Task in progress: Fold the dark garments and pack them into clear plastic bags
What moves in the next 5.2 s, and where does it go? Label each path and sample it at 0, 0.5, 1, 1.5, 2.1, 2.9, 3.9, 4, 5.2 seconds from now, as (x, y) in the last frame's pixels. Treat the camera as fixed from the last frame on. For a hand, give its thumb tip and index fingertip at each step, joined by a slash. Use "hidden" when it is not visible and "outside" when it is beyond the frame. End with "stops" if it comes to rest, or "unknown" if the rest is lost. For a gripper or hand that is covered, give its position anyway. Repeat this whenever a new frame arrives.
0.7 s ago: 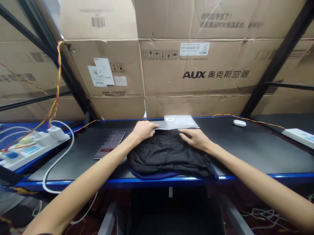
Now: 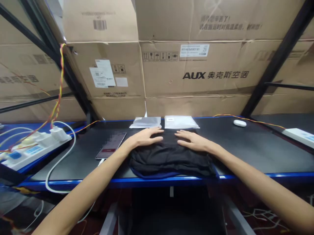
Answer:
black garment: (171, 154) (171, 154) (171, 152) (171, 153) (172, 154) (172, 152) (167, 144) (166, 144) (176, 143)
left hand: (161, 139)/(164, 130) (163, 139)/(165, 132) (160, 130)/(159, 128) (156, 132)/(160, 132) (166, 133)/(161, 137) (141, 169)/(146, 160) (143, 139)/(131, 144) (142, 142)/(129, 148) (167, 139)/(162, 140)
right hand: (178, 143)/(174, 135) (179, 142)/(175, 135) (190, 131)/(188, 131) (194, 135)/(189, 135) (190, 142)/(187, 143) (202, 167)/(195, 158) (190, 142)/(191, 141) (180, 144)/(178, 139) (193, 145)/(186, 139)

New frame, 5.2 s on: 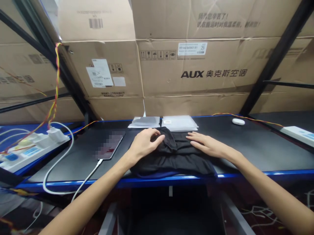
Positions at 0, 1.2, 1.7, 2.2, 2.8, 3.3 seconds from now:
black garment: (174, 142) (189, 142) (183, 147) (183, 147) (184, 146) (182, 138)
clear plastic bag: (179, 123) (179, 123) (179, 123) (179, 123) (172, 125) (166, 129)
left hand: (165, 138)/(161, 140) (199, 157)/(193, 140) (161, 151)/(162, 138) (170, 144)/(171, 134) (161, 135)/(168, 131) (162, 136)/(163, 139)
right hand: (191, 144)/(185, 138) (205, 141)/(198, 133) (190, 158)/(179, 140) (190, 155)/(179, 142) (190, 152)/(180, 144) (189, 143)/(182, 136)

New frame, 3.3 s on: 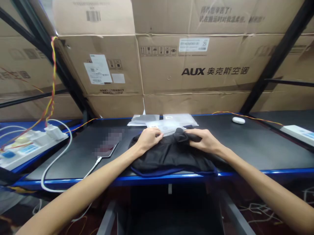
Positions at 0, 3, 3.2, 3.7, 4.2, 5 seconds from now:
black garment: (183, 136) (172, 129) stops
clear plastic bag: (166, 127) (171, 128) stops
right hand: (189, 142)/(182, 134) (171, 136)/(166, 127) (175, 140)/(168, 132) (174, 135)/(166, 130) (175, 136)/(166, 131) (169, 140)/(169, 138)

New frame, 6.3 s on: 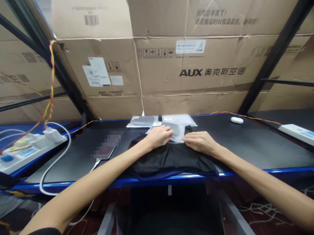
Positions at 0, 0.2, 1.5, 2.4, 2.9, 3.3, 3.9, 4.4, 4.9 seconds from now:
black garment: (172, 131) (173, 131) (169, 132) (145, 119) stops
clear plastic bag: (172, 131) (172, 131) (169, 132) (144, 119) stops
black garment: (170, 157) (170, 157) (170, 157) (170, 157) (170, 157) (170, 157) (169, 151) (169, 153) (168, 154)
left hand: (170, 137)/(170, 137) (170, 136)/(170, 136) (150, 136)/(152, 133) (142, 123)/(146, 118) (161, 141)/(164, 131) (164, 153)/(167, 139) (157, 130)/(158, 129) (155, 134)/(159, 135) (154, 146)/(156, 144)
right hand: (186, 141)/(183, 142) (186, 141)/(183, 142) (191, 142)/(186, 142) (186, 143)/(184, 145) (180, 145)/(174, 138) (179, 151)/(172, 138) (185, 129)/(184, 130) (192, 137)/(187, 136) (193, 148)/(189, 147)

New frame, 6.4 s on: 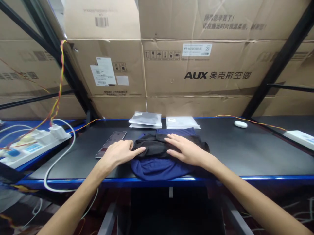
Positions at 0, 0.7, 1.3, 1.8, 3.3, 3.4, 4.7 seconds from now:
black garment: (164, 146) (183, 147) (178, 146) (181, 145) (188, 145) stops
clear plastic bag: (182, 123) (182, 123) (182, 123) (182, 123) (182, 123) (182, 123) (173, 128)
left hand: (144, 148)/(130, 155) (177, 147)/(182, 145) (165, 140)/(152, 149) (165, 141)/(162, 139) (169, 140)/(170, 133) (171, 139)/(172, 131) (165, 135)/(164, 139)
right hand: (169, 153)/(164, 141) (191, 145)/(187, 140) (194, 150)/(188, 141) (202, 147)/(194, 138) (191, 158)/(183, 141) (191, 158)/(183, 141) (194, 155)/(184, 145)

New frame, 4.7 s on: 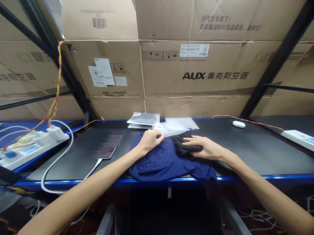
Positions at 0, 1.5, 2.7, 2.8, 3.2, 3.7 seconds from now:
black garment: (185, 144) (173, 133) (172, 129) stops
right hand: (191, 155)/(182, 145) (174, 136)/(172, 135) (176, 137)/(170, 133) (172, 134)/(170, 132) (172, 136)/(169, 129) (171, 133)/(168, 129)

